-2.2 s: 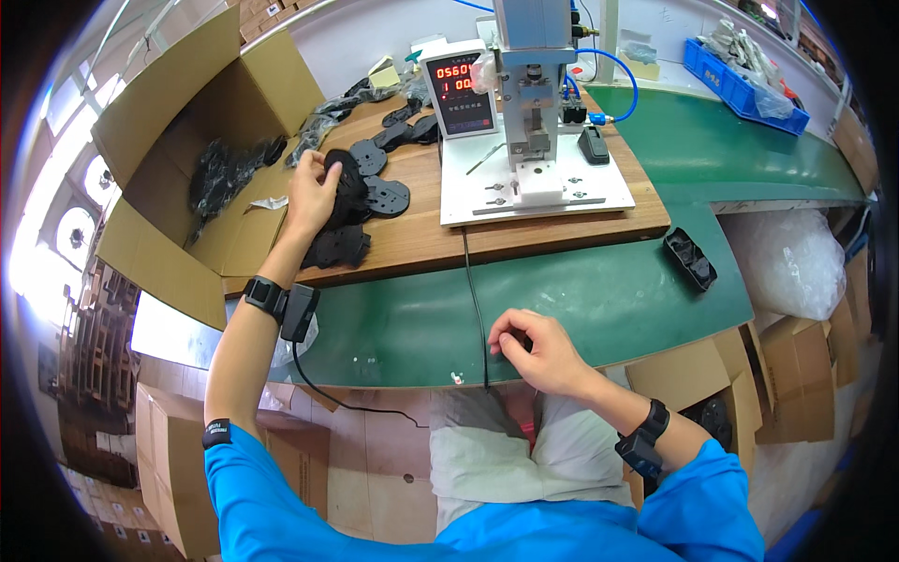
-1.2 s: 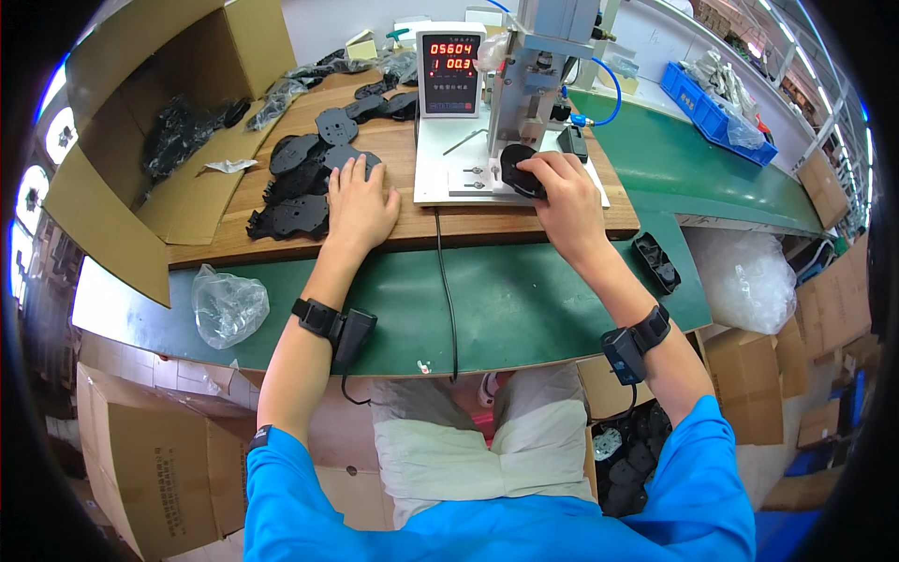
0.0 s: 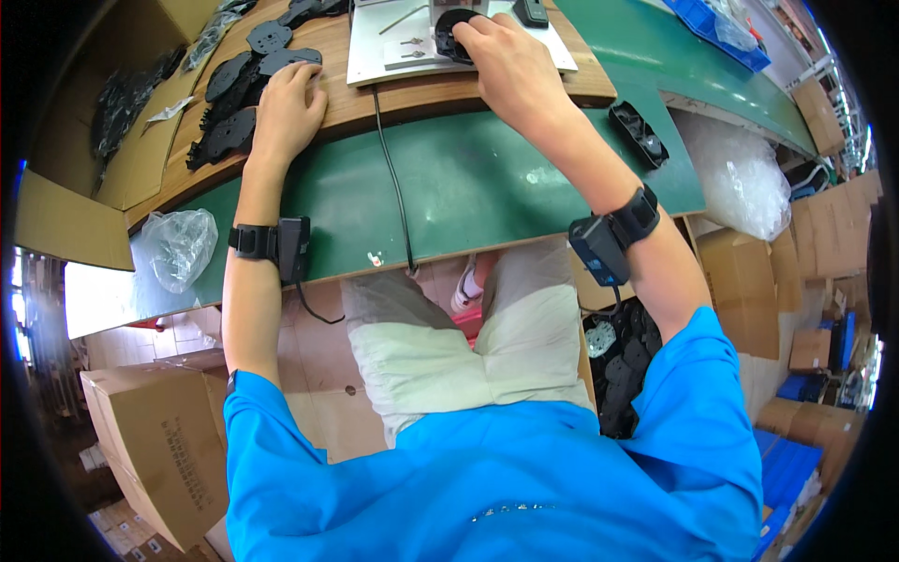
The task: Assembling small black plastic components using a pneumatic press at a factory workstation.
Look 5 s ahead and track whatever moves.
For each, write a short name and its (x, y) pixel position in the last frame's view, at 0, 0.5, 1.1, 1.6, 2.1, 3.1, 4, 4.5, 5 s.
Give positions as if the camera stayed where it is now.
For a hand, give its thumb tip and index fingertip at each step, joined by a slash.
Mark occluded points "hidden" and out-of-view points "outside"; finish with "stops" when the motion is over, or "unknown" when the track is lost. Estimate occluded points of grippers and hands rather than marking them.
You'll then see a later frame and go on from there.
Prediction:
black plastic base plate: (458, 35) (466, 37) (470, 40) (470, 38) (468, 38) (493, 154) stops
black plastic base plate: (289, 63) (295, 71) (331, 83) (333, 82) (305, 59) (412, 46) (473, 40) stops
black plastic base plate: hidden hidden hidden (266, 88) (266, 88) (266, 88) (266, 88) (266, 88) (268, 66)
left hand: (319, 85)/(316, 66) (321, 95)/(316, 71) (321, 78)/(323, 38) (332, 97)/(339, 51) (303, 69)/(305, 39) (381, 89)/(409, 56) (456, 67)/(479, 24) (449, 74)/outside (307, 82)/(298, 82)
right hand: (486, 57)/(467, 42) (489, 67)/(472, 48) (496, 72)/(476, 50) (497, 72)/(477, 48) (497, 72)/(476, 48) (501, 217)/(489, 160) (504, 199)/(494, 154) (489, 79)/(475, 40) (491, 77)/(476, 44)

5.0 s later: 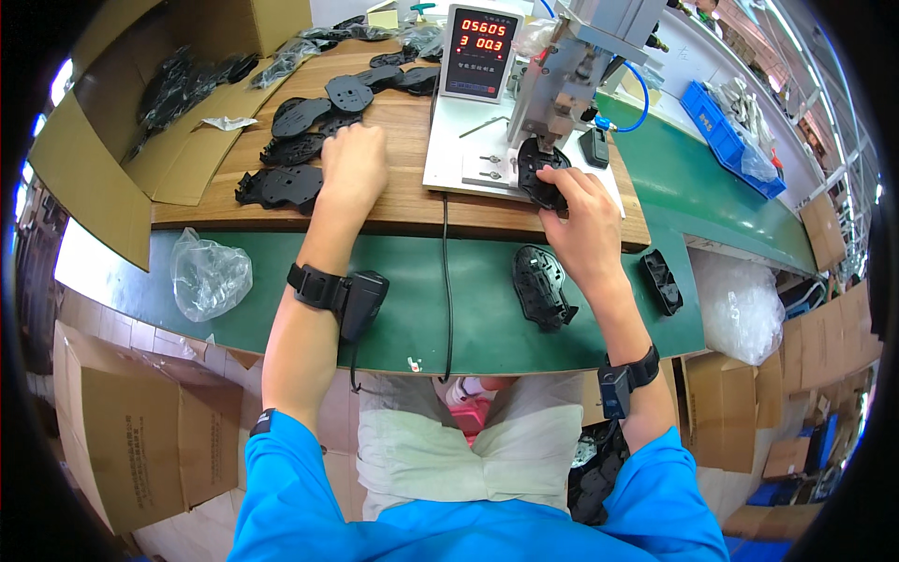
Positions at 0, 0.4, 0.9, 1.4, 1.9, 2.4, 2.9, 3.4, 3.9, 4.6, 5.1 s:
black plastic base plate: (542, 174) (542, 173) (544, 172) (556, 166) (582, 291) (577, 288) (575, 298) stops
black plastic base plate: (341, 129) (423, 107) (490, 136) (508, 148) (550, 165) (547, 168) (540, 172) (534, 171) (545, 173) stops
black plastic base plate: hidden (355, 125) (355, 125) (355, 125) (355, 125) (355, 125) (355, 125) (376, 131) (393, 137) (385, 131) (446, 96)
left hand: (371, 156)/(362, 153) (430, 122)/(428, 97) (474, 156)/(504, 123) (480, 174)/(512, 143) (522, 196)/(559, 178) (517, 194)/(553, 163) (531, 209)/(559, 155) (379, 137)/(366, 109) (399, 160)/(398, 133) (376, 107)/(360, 116) (432, 131)/(417, 83)
right hand: (548, 209)/(544, 176) (543, 211)/(542, 178) (541, 211)/(542, 177) (551, 197)/(554, 172) (575, 323)/(583, 282) (580, 318)/(577, 294) (548, 216)/(555, 170) (546, 209)/(545, 179) stops

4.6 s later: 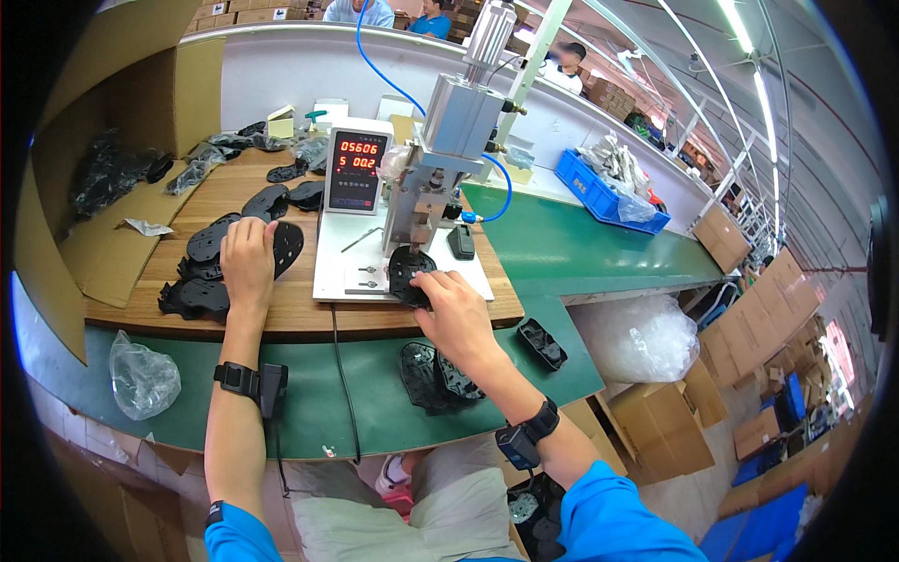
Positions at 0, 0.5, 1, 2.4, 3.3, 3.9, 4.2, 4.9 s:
black plastic base plate: (412, 275) (412, 275) (492, 341) (468, 363) (471, 376) stops
black plastic base plate: (282, 247) (330, 216) (390, 267) (415, 274) (414, 275) (413, 275) (413, 276) (457, 278)
black plastic base plate: (262, 224) (262, 224) (262, 224) (262, 224) (262, 224) (297, 263) (296, 250) (371, 271)
left hand: (275, 225)/(261, 233) (321, 247)/(307, 204) (380, 286)/(396, 268) (403, 305)/(425, 276) (322, 250)/(317, 203) (302, 260)/(279, 229) (296, 232)/(285, 186) (366, 279)/(376, 262)
right hand: (421, 311)/(418, 286) (424, 306)/(423, 283) (504, 363)/(503, 339) (475, 388)/(475, 358) (426, 305)/(415, 281) (424, 302)/(413, 281) (424, 304)/(414, 282) (460, 306)/(461, 273)

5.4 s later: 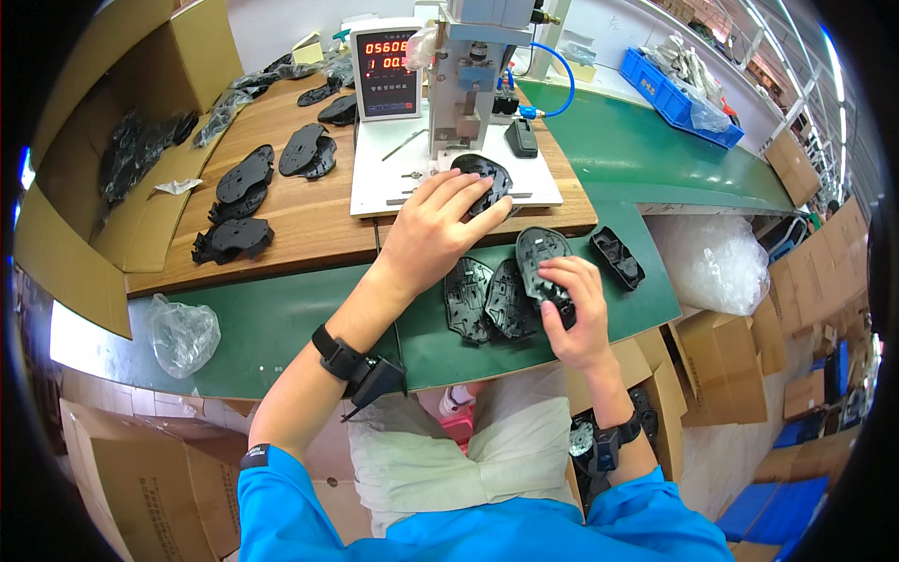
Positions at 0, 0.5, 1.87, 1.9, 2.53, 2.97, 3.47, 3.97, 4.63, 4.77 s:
black plastic base plate: (545, 270) (538, 276) (539, 290) (539, 290) (539, 290) (539, 290) (539, 290) (539, 290) hidden hidden
black plastic base plate: (480, 184) (465, 176) (465, 183) (463, 182) (465, 176) (465, 178) (529, 249) (519, 276) (506, 277) (506, 277)
black plastic base plate: (299, 149) (299, 149) (297, 163) (296, 163) (315, 149) (363, 146) (446, 179) (464, 173) (462, 183) (463, 183)
left hand: (471, 220)/(502, 200) (455, 208)/(482, 181) (322, 175)/(326, 158) (321, 169)/(323, 154) (328, 137)/(319, 126) (372, 167)/(382, 130) (443, 216)/(465, 186) (457, 205)/(488, 173) (421, 206)/(424, 160) (334, 169)/(317, 128)
right hand: (546, 304)/(544, 274) (545, 306)/(541, 286) (490, 219)/(479, 194) (489, 219)/(479, 194) (494, 212)/(482, 187) (492, 214)/(482, 188) (552, 276)/(548, 238) (541, 307)/(536, 270) (490, 217)/(480, 189) (489, 216)/(477, 190)

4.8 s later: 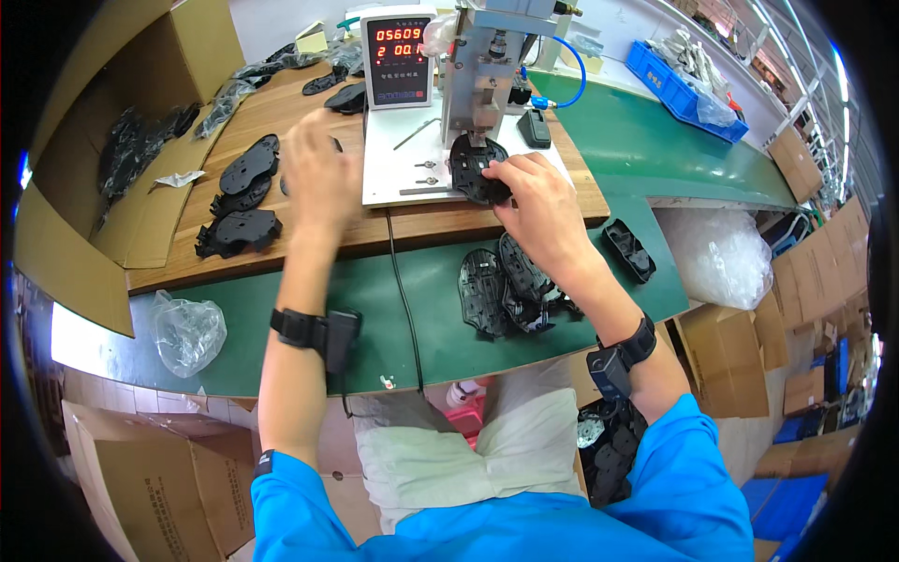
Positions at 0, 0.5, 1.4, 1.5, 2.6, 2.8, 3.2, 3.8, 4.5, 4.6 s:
black plastic base plate: (479, 167) (477, 163) (478, 162) (482, 159) (555, 254) (555, 252) hidden hidden hidden hidden
black plastic base plate: (306, 160) (314, 144) (348, 119) (372, 116) (478, 156) (481, 159) stops
black plastic base plate: (242, 232) (242, 232) (242, 232) (242, 232) (242, 232) (242, 232) (242, 232) (236, 226) (371, 153) (391, 156)
left hand: (342, 154)/(325, 113) (324, 150)/(306, 126) (349, 136)/(346, 113) (366, 138)/(366, 113) (476, 183)/(491, 148) (472, 186)/(488, 148) (476, 193)/(500, 134) (271, 213)/(249, 213) (370, 173)/(346, 117) (376, 177)/(352, 129)
right hand: (502, 201)/(491, 175) (501, 196)/(490, 170) (504, 196)/(492, 171) (508, 190)/(496, 165) (578, 290)/(570, 248) (585, 262)/(576, 226) (503, 201)/(500, 164) (498, 198)/(490, 172) (492, 200)/(493, 178) (492, 202)/(493, 179)

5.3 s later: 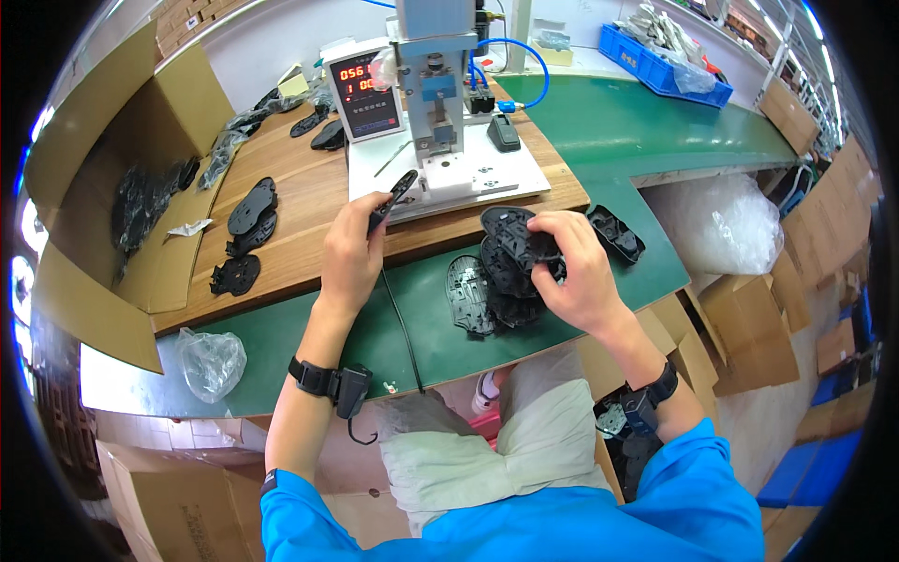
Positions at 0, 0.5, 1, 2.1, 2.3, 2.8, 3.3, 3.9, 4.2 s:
black plastic base plate: (521, 239) (511, 259) (487, 276) (487, 276) (487, 276) (487, 276) (487, 276) hidden hidden
black plastic base plate: (393, 198) (445, 176) (446, 181) (449, 180) (448, 180) (447, 180) (493, 198) (500, 262) (490, 265)
black plastic base plate: (236, 274) (236, 274) (236, 274) (288, 260) (311, 242) (308, 211) (419, 197) (445, 174) (447, 175)
left hand: (383, 219)/(384, 197) (448, 206)/(458, 180) (435, 208)/(454, 158) (275, 308)/(283, 263) (303, 282)/(311, 243) (305, 233)/(298, 211) (404, 233)/(434, 203) (440, 212)/(462, 182) (453, 208)/(469, 178)
right hand: (540, 260)/(537, 225) (528, 296)/(528, 258) (496, 232)/(485, 188) (476, 208)/(463, 185) (472, 211)/(460, 187) (471, 211)/(461, 190) (514, 224)/(509, 196) (520, 298)/(506, 256) (506, 254)/(495, 222)

